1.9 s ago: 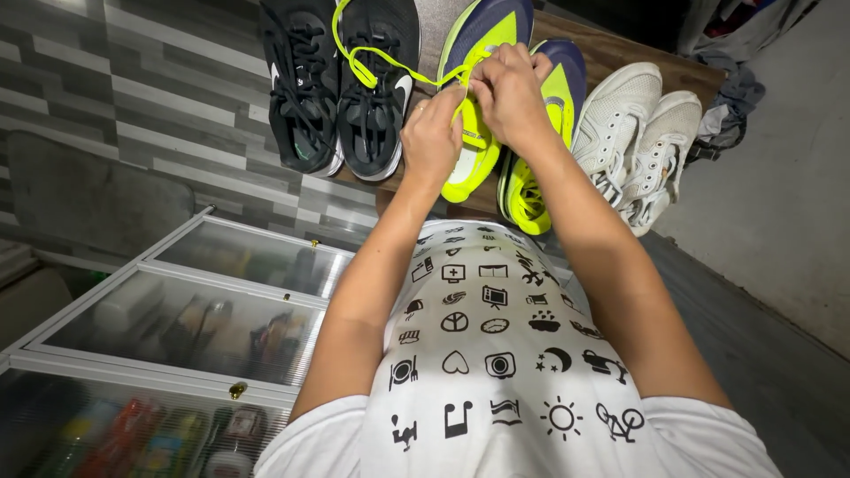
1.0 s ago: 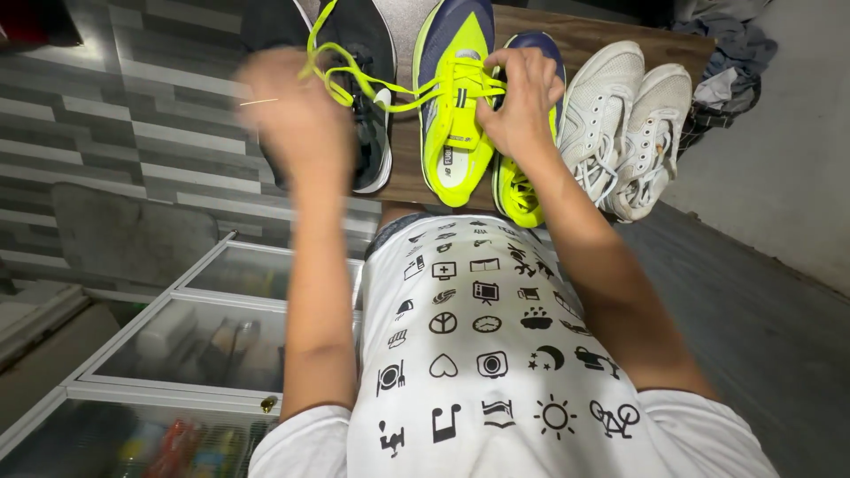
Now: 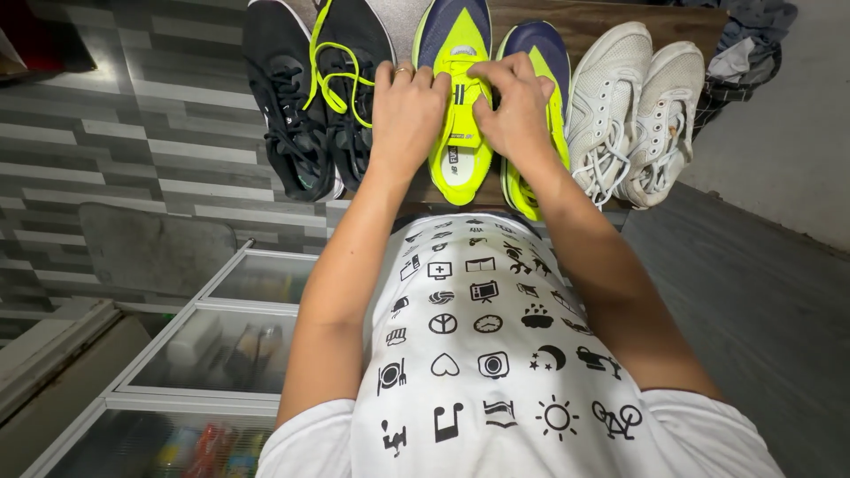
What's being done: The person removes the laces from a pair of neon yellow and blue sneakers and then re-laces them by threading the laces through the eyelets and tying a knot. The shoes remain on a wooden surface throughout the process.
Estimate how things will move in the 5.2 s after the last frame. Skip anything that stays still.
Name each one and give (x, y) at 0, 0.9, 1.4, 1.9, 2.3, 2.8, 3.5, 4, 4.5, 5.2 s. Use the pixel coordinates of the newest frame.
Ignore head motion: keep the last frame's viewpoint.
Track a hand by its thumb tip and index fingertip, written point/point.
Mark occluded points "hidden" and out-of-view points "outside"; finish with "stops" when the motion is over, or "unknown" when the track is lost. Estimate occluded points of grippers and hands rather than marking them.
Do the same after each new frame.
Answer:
left hand: (438, 92)/(437, 86) (437, 96)/(432, 91) (431, 98)/(424, 98) (432, 90)/(427, 86) (435, 93)/(428, 90) (448, 102)/(445, 86) (446, 89)/(444, 80) (449, 95)/(442, 85) (447, 93)/(440, 81) (428, 108)/(421, 86)
right hand: (477, 101)/(473, 72) (471, 88)/(469, 86) (462, 81)/(469, 86) (474, 82)/(474, 72) (464, 103)/(460, 89) (470, 96)/(468, 86) (475, 100)/(468, 89) (470, 96)/(474, 87) (473, 94)/(480, 73) (476, 111)/(482, 80)

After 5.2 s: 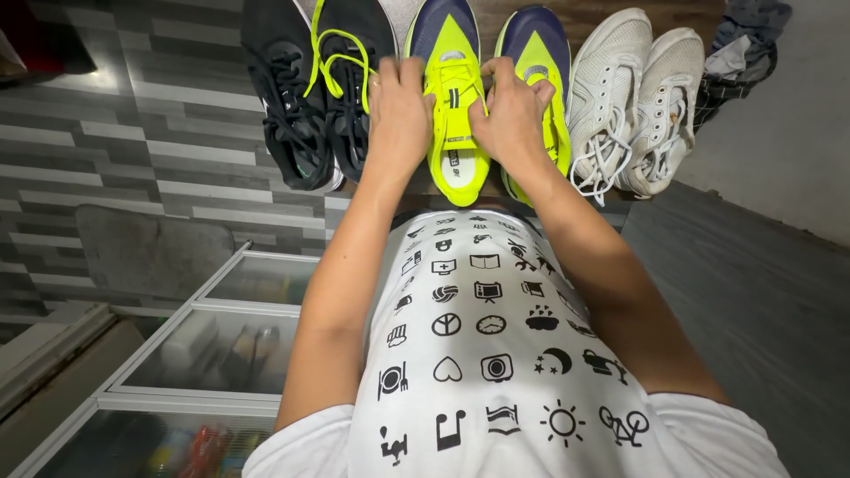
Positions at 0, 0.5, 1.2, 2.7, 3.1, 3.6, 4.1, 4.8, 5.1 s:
neon yellow and blue sneaker: (452, 96) (463, 94) (467, 96) (490, 105) stops
neon yellow shoelace: (361, 72) (364, 73) (367, 68) (562, 59) (517, 72) (479, 58) (519, 56) (468, 48) (471, 53)
left hand: (430, 101)/(422, 78) (438, 95)/(430, 84) (447, 96)/(430, 90) (553, 52)/(542, 53) (514, 77)/(507, 79) (403, 62)/(399, 56) (510, 63)/(505, 60) (425, 70)/(412, 50) (434, 71)/(421, 49)
right hand: (479, 104)/(485, 71) (492, 99)/(496, 65) (489, 102)/(498, 62) (614, 22)/(632, 12) (528, 56)/(541, 83) (640, 42)/(626, 64) (541, 42)/(552, 59) (682, 5)/(667, 31) outside/(695, 19)

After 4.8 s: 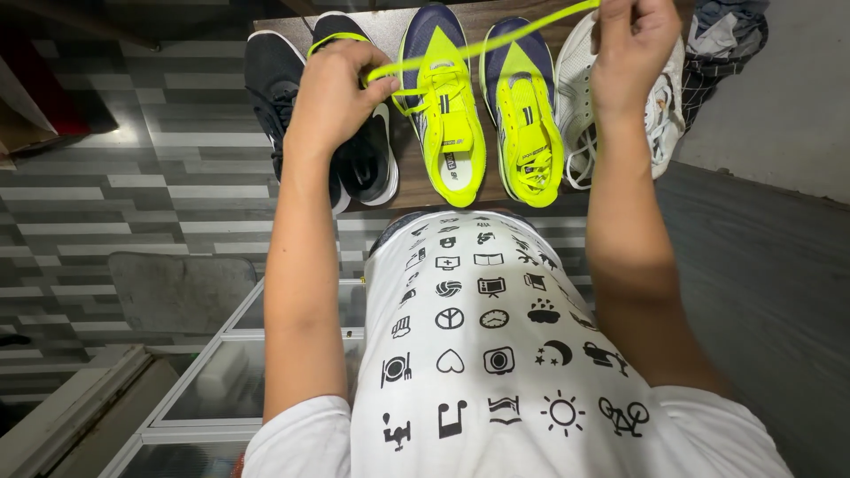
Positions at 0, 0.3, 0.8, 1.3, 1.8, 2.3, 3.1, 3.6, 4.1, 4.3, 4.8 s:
neon yellow and blue sneaker: (445, 106) (445, 106) (445, 106) (445, 106) (451, 102) (445, 98) (439, 98) (429, 99) (417, 105) (413, 105) (408, 106)
neon yellow shoelace: (432, 58) (433, 62) (465, 75) (455, 80) (454, 82) (451, 78) (441, 77) (441, 84) (442, 95) (425, 95) (427, 94)
left hand: (393, 83)/(378, 67) (398, 82)/(385, 65) (478, 100)/(489, 58) (439, 81)/(436, 79) (455, 96)/(449, 94) (456, 93)/(451, 96) (456, 95)/(452, 95) (450, 96)/(446, 90) (419, 117)/(378, 76) (415, 117)/(360, 82) (410, 119)/(370, 87)
right hand: outside/(620, 17) outside/(643, 2) (470, 74)/(485, 70) (485, 71)/(498, 74) (478, 101)/(476, 85) (485, 94)/(476, 80) (470, 96)/(468, 83) (476, 85)/(477, 79) (574, 78)/(577, 49) (457, 106)/(457, 92) (516, 90)/(510, 62)

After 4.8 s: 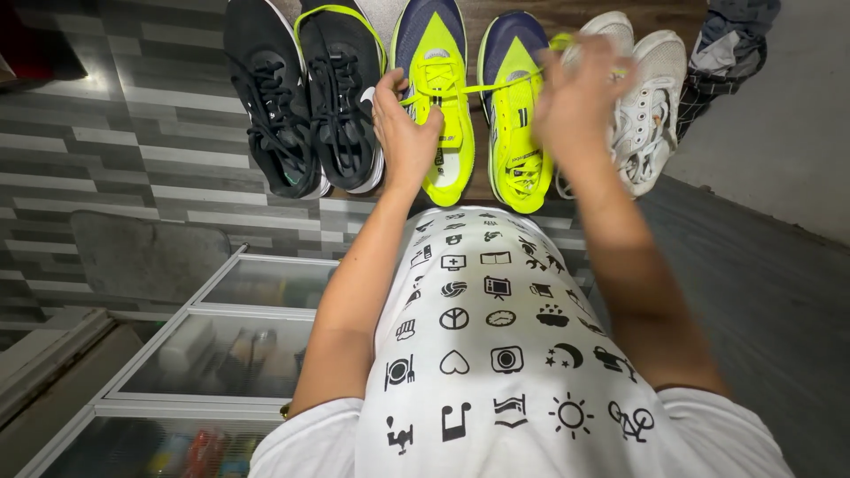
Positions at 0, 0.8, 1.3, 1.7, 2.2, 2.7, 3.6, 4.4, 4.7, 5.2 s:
neon yellow and blue sneaker: (437, 98) (439, 98) (437, 96) (434, 95) (436, 96) (432, 104) (426, 90) (427, 84) stops
neon yellow shoelace: (458, 88) (450, 84) (442, 85) (438, 80) (438, 80) (494, 64) (477, 88) (431, 70) stops
left hand: (434, 111)/(397, 72) (412, 90)/(402, 95) (405, 97)/(393, 85) (427, 143)/(408, 97) (431, 153)/(415, 104) (461, 73)/(464, 53) (431, 139)/(432, 125) (425, 113)/(429, 98) (435, 117)/(434, 99) (444, 120)/(442, 102)
right hand: (549, 94)/(547, 63) (489, 85)/(492, 84) (493, 95)/(495, 92) (448, 144)/(446, 125) (457, 135)/(464, 121) (553, 69)/(545, 68) outside (449, 100)/(452, 92) (453, 96)/(456, 90) (462, 81)/(461, 73)

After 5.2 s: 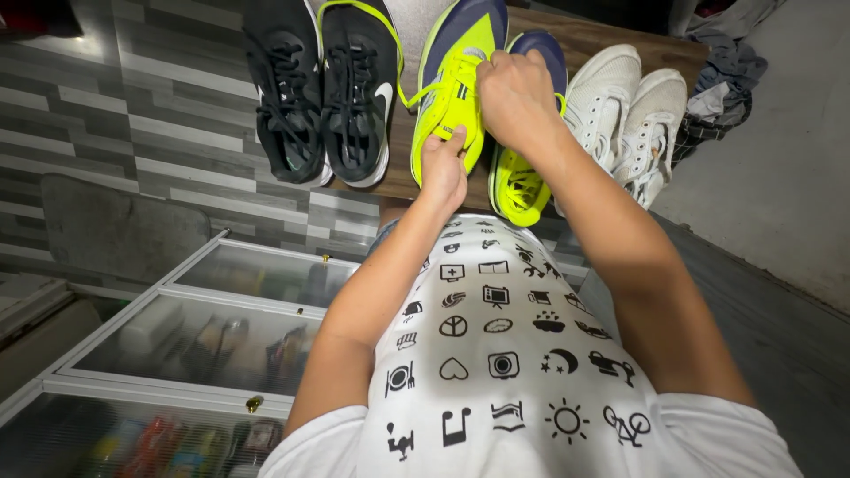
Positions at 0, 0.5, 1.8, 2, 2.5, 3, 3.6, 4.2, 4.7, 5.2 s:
neon yellow shoelace: (462, 72) (457, 73) (464, 78) (463, 76) (448, 79) (446, 80) (421, 81) (385, 101) (470, 74) (469, 78)
left hand: (463, 126)/(463, 108) (465, 124)/(467, 107) (459, 154)/(457, 135) (446, 125)/(435, 91) (443, 102)/(440, 86) (451, 106)/(445, 92) (291, 58)/(288, 62) (449, 105)/(451, 92) (439, 95)/(443, 87) (443, 90)/(443, 87)
right hand: (490, 90)/(491, 82) (474, 95)/(478, 86) (522, 4)/(524, 8) (489, 62)/(488, 58) (461, 96)/(464, 95) (460, 93)/(462, 92) (469, 112)/(490, 62) (483, 104)/(499, 65) (484, 96)/(483, 88) (490, 90)/(489, 84)

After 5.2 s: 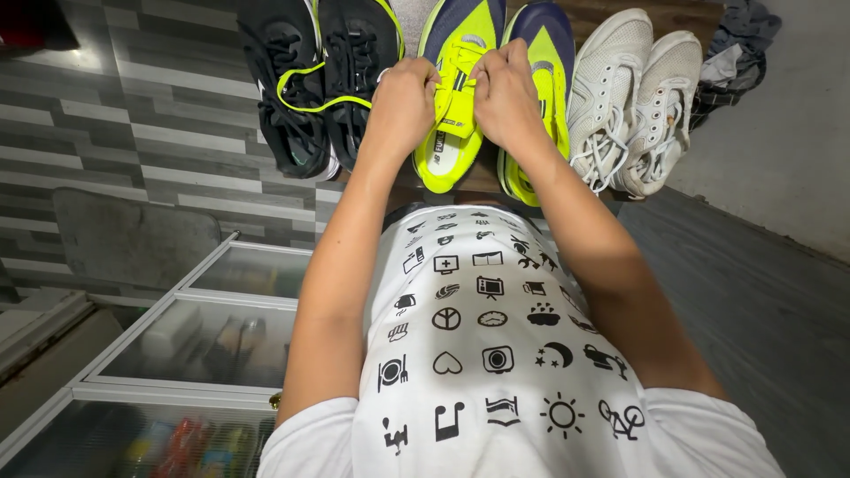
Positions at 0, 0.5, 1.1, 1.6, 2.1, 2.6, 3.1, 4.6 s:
neon yellow and blue sneaker: (457, 82) (459, 87) (465, 92) (464, 92) (461, 93) (461, 94) (458, 89) (465, 104)
neon yellow shoelace: (460, 66) (463, 66) (469, 69) (463, 74) (461, 73) (457, 72) (453, 68) (458, 84)
left hand: (432, 82)/(432, 79) (433, 84)/(431, 79) (446, 102)/(442, 93) (443, 95)/(440, 93) (442, 92)/(439, 92) (441, 99)/(439, 103) (418, 96)/(417, 89) (451, 103)/(446, 96)
right hand: (482, 78)/(481, 72) (467, 128)/(466, 115) (479, 134)/(475, 92) (465, 104)/(466, 92) (461, 108)/(459, 91) (464, 94)/(462, 98) (467, 142)/(476, 105) (500, 138)/(497, 130)

